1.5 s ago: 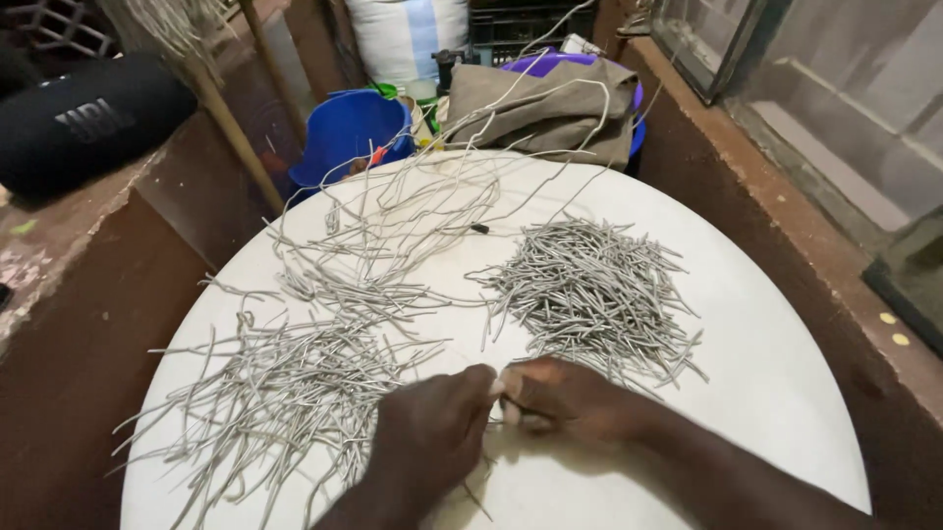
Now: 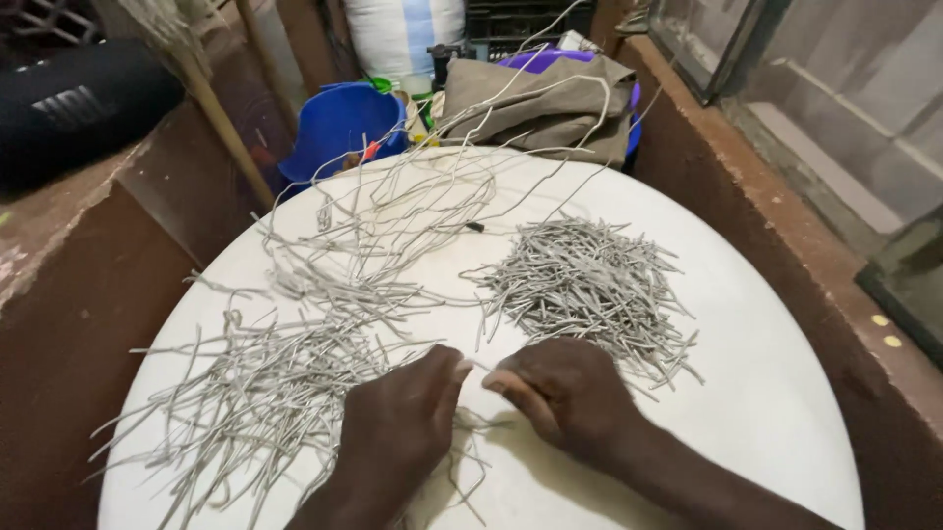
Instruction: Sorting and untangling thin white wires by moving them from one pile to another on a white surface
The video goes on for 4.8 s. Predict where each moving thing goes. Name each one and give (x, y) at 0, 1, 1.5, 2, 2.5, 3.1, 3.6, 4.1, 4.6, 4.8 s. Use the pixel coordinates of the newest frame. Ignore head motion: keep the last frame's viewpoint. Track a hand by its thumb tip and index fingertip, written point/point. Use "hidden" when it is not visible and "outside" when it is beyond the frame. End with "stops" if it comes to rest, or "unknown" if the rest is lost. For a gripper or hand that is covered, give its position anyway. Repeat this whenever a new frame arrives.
short white wire: (479, 365) (445, 346) (460, 366) (493, 351) (624, 228) hidden hidden hidden hidden hidden
short bent white wire: hidden hidden hidden hidden hidden hidden hidden (425, 301) (447, 330) (444, 328)
left hand: (466, 369)/(451, 383) (450, 365)/(468, 328) (447, 358)/(477, 333) (504, 389)/(495, 319) (502, 392)/(518, 368) (533, 478)/(536, 468) (400, 338)/(419, 309) (393, 318)/(405, 307) (376, 309)/(379, 292) (380, 309)/(383, 294)
right hand: (489, 384)/(504, 395) (453, 401)/(466, 426) (469, 385)/(468, 398) (486, 376)/(495, 402) (605, 251)/(598, 249) (597, 257)/(590, 243) (594, 260)/(590, 241) (532, 317)/(524, 310) (494, 362)/(478, 336) (493, 374)/(480, 360)

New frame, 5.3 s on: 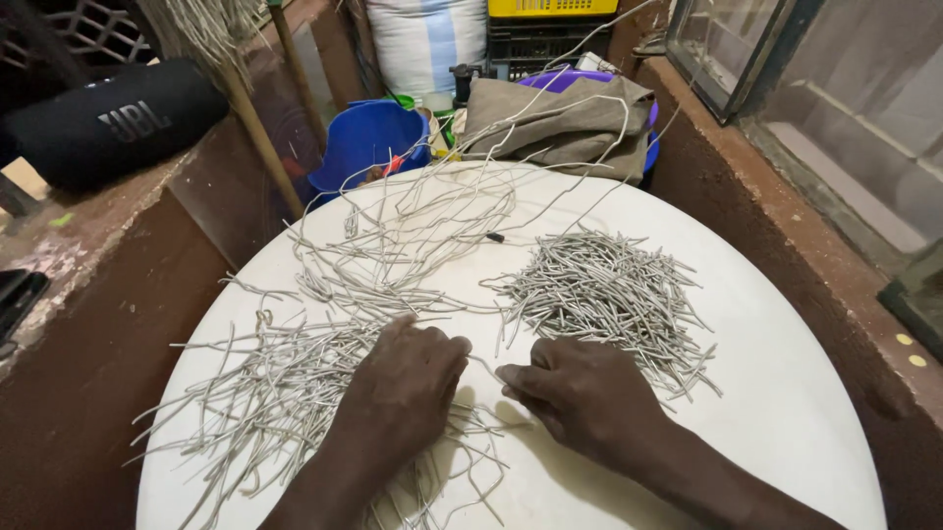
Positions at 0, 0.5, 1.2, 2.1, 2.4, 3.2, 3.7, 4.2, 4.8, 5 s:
short bent white wire: (482, 364) (500, 370) (498, 373) (512, 406) (509, 380) (513, 372) (507, 385) (513, 391) (500, 359) (506, 367)
left hand: (455, 364)/(460, 354) (466, 382)/(467, 384) (484, 381)/(486, 366) (501, 409)/(509, 393) (498, 399)/(489, 384) (500, 391)/(487, 393) (496, 399)/(484, 405) (490, 414)/(481, 406) (475, 387)/(465, 386) (480, 381)/(479, 398)
right hand: (513, 389)/(503, 378) (523, 383)/(536, 393) (508, 390)/(519, 419) (514, 414)/(518, 456) (528, 390)/(555, 419) (529, 382)/(572, 409) (526, 393)/(561, 415) (532, 390)/(571, 410) (534, 355)/(575, 388) (534, 356)/(571, 390)

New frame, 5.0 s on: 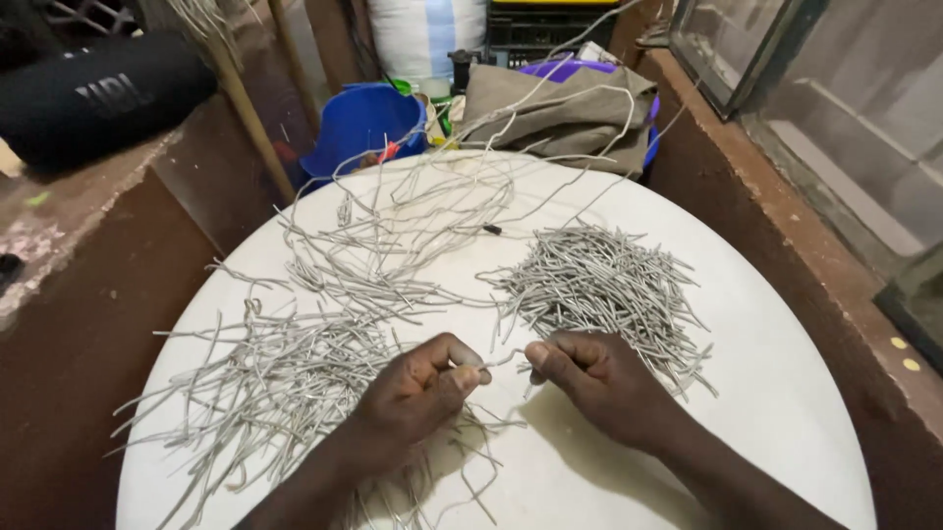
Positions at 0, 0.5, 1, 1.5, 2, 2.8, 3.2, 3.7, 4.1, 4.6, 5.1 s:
short bent white wire: (502, 361) (486, 363) (500, 372) (518, 384) (543, 385) (511, 369) (502, 364) (509, 385) (509, 381) (519, 396) (494, 369)
left hand: (476, 375)/(474, 392) (460, 355)/(467, 367) (485, 376)/(484, 389) (500, 400)/(487, 404) (518, 420)/(501, 440) (495, 381)/(492, 391) (484, 368)/(484, 371) (481, 401)/(482, 401) (498, 392)/(504, 389) (490, 413)/(500, 400) (483, 393)/(487, 379)
right hand: (531, 350)/(568, 386) (527, 382)/(507, 368) (522, 388)/(515, 379) (548, 377)/(561, 384) (565, 364)/(567, 386) (535, 358)/(569, 389) (523, 356)/(522, 393) (521, 381)/(566, 410) (518, 373)/(524, 426) (532, 385)/(566, 406) (511, 372)/(520, 425)

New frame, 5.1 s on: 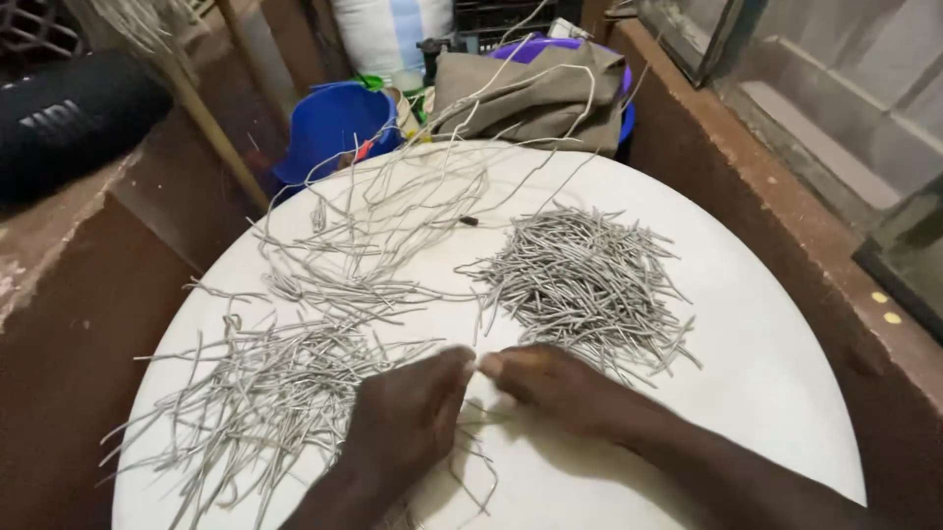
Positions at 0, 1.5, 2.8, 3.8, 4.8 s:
short bent white wire: (476, 365) (464, 383) (599, 218) hidden hidden
long wavy white wire: hidden hidden hidden (408, 276) (416, 332)
left hand: (466, 390)/(470, 375) (442, 359)/(471, 353) (530, 426)/(531, 424) (510, 421)/(511, 414) (331, 311)/(342, 288)
right hand: (491, 367)/(506, 418) (478, 378)/(475, 411) (597, 230)/(619, 246) (451, 288)/(462, 292) (490, 308)/(473, 305)

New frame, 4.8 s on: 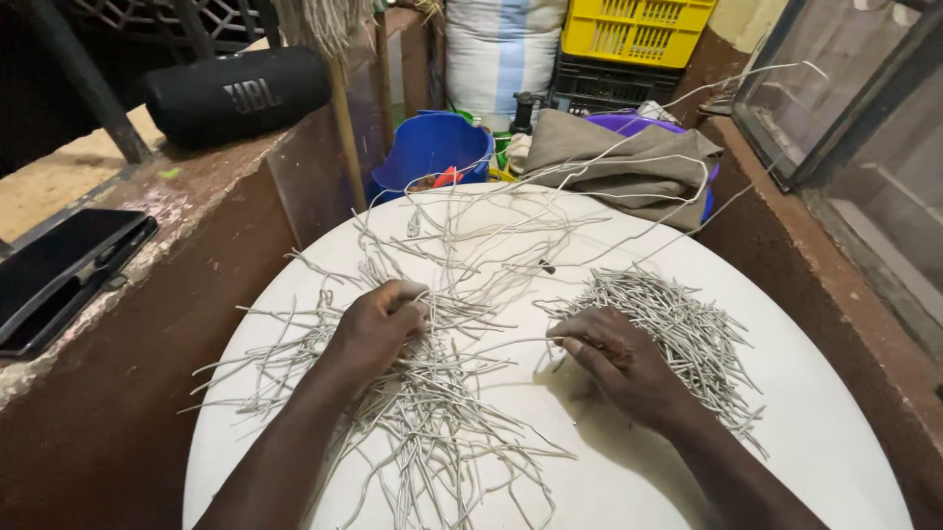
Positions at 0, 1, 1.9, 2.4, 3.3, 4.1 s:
long wavy white wire: (494, 347) (503, 382) (506, 240) (571, 74) (576, 111) (596, 265)
left hand: (422, 309)/(429, 291) (434, 331)/(449, 287) (433, 324)/(456, 308) (461, 309)/(452, 253) (443, 296)/(462, 294) (441, 327)/(452, 317)
right hand: (570, 341)/(552, 336) (564, 364)/(556, 369) (586, 341)/(576, 353) (599, 328)/(589, 356) (606, 322)/(583, 361) (696, 338)/(660, 372)

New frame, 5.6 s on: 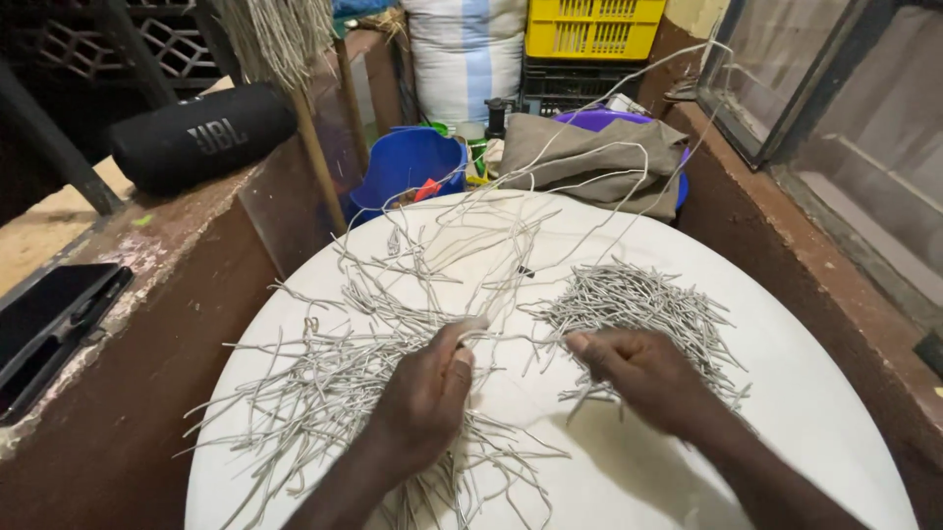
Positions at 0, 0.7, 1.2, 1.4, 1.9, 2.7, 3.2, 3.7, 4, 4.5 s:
long wavy white wire: (538, 342) (489, 362) (547, 334) (479, 383) (541, 342) (481, 386) (531, 361) (546, 352) (547, 364) (548, 352)
left hand: (468, 358)/(489, 329) (424, 340)/(429, 329) (450, 349)/(451, 338) (435, 356)/(435, 345) (450, 350)/(444, 346) (443, 359)/(442, 354) (449, 358)/(446, 351) (434, 337)/(429, 317) (500, 385)/(518, 355) (503, 368)/(505, 367)
right hand: (575, 341)/(600, 389) (508, 370)/(557, 433) (585, 328)/(622, 354) (496, 392)/(531, 442) (574, 337)/(561, 370) (499, 413)/(526, 434) (554, 366)/(575, 404) (573, 342)/(607, 391) (568, 352)/(605, 390) (571, 349)/(594, 391)

